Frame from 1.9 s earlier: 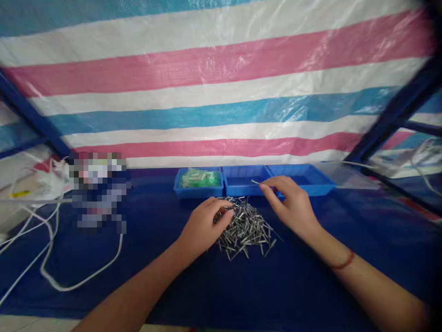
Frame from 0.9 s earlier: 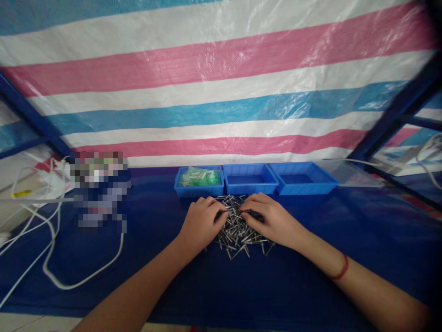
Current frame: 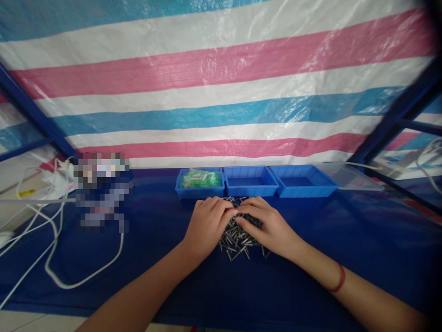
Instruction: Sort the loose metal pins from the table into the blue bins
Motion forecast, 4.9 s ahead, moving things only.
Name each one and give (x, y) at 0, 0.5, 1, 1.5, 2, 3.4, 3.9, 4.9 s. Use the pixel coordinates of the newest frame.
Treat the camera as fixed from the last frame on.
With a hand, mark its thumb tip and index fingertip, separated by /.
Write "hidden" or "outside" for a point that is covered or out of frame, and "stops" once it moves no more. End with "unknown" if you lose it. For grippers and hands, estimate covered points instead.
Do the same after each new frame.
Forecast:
silver metal pin: (235, 215) (239, 212) (242, 208) hidden hidden hidden hidden hidden
left hand: (234, 212)/(232, 213) (238, 215)/(238, 214) (236, 212)/(236, 209) (221, 222)/(224, 220) (216, 214)/(219, 217) (235, 213)/(236, 213) (237, 213)/(238, 214) (236, 223)/(236, 217)
right hand: (240, 220)/(233, 217) (241, 218)/(238, 219) (247, 211)/(248, 213) (256, 188)/(256, 184) (248, 209)/(243, 206) (240, 217)/(237, 218) (246, 216)/(248, 214) (249, 200)/(243, 194)

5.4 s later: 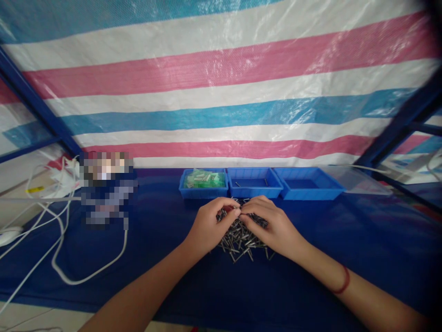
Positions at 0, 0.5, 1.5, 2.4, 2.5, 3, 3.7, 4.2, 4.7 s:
silver metal pin: hidden hidden hidden hidden hidden (242, 211) (241, 213) (250, 189) hidden
left hand: (237, 212)/(240, 210) (218, 208)/(225, 208) (237, 223)/(237, 218) (236, 222)/(236, 219) (237, 221)/(234, 218) (240, 215)/(240, 215) (242, 217)/(242, 217) (236, 214)/(238, 208) (230, 223)/(234, 222)
right hand: (244, 218)/(240, 220) (252, 208)/(251, 208) (249, 213)/(244, 212) (248, 216)/(243, 214) (248, 215)/(243, 215) (247, 213)/(245, 216) (249, 216)/(243, 215) (256, 196)/(252, 195) (258, 194)/(256, 189)

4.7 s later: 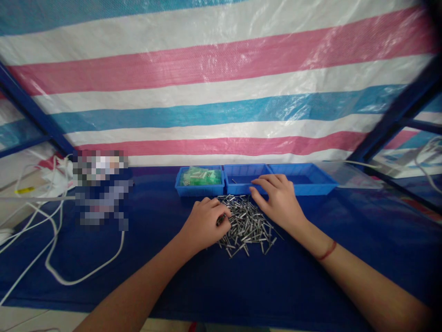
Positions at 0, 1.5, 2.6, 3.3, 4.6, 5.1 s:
left hand: (226, 219)/(230, 219) (240, 224)/(236, 223) (231, 207)/(238, 198) (236, 208)/(239, 207) (231, 219)/(228, 221) (232, 219)/(228, 223)
right hand: (253, 190)/(252, 185) (243, 209)/(238, 205) (242, 210)/(236, 211) (242, 210)/(236, 210) (238, 220)/(240, 226) (238, 220)/(241, 226)

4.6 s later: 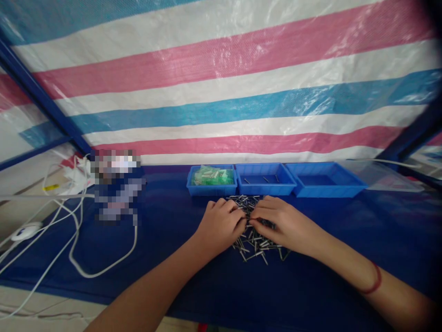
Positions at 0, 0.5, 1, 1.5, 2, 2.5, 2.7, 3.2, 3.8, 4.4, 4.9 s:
silver metal pin: hidden hidden hidden hidden hidden hidden hidden (249, 212) (251, 206) (256, 194) hidden
left hand: (245, 220)/(242, 222) (247, 220)/(242, 224) (248, 218)/(242, 222) (253, 225)/(246, 222) (245, 218)/(246, 218) (249, 226)/(243, 225) (248, 223)/(242, 225) (247, 212)/(246, 213) (247, 209)/(249, 207) (246, 208)/(249, 205) (253, 227)/(254, 225)
right hand: (253, 221)/(256, 227) (254, 222)/(256, 228) (254, 222)/(255, 226) (255, 217)/(251, 217) (259, 213)/(257, 216) (260, 214)/(257, 217) (259, 214)/(256, 218) (256, 215)/(255, 221) (256, 211)/(250, 211) (265, 197)/(265, 198) (270, 188)/(269, 186)

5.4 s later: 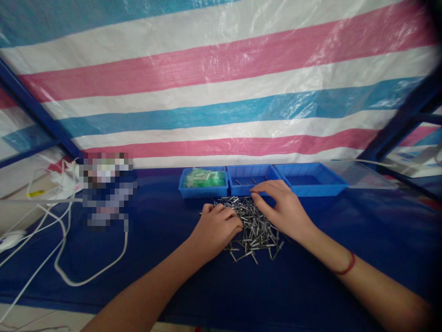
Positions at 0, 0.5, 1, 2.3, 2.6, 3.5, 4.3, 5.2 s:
left hand: (242, 229)/(239, 231) (243, 228)/(236, 227) (236, 213)/(236, 212) (237, 220)/(239, 213) (244, 219)/(245, 218) (244, 218)/(241, 219) (227, 219)/(231, 218) (240, 226)/(238, 224)
right hand: (255, 197)/(251, 195) (254, 198)/(250, 198) (245, 214)/(242, 217) (244, 213)/(241, 215) (245, 209)/(243, 212) (247, 214)/(242, 213) (261, 181)/(263, 174) (246, 205)/(240, 198)

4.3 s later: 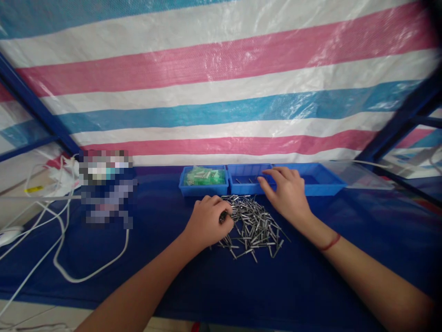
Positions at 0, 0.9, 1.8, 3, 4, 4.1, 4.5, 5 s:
left hand: (227, 217)/(231, 215) (240, 224)/(238, 222) (240, 208)/(240, 208) (236, 206)/(237, 202) (226, 214)/(228, 215) (233, 218)/(233, 217) (236, 216)/(232, 216) (238, 209)/(240, 209)
right hand: (262, 180)/(263, 173) (247, 203)/(241, 196) (244, 208)/(239, 212) (244, 207)/(245, 208) (264, 180)/(264, 180) (262, 186)/(259, 186) (255, 194)/(251, 194) (245, 212)/(241, 214)

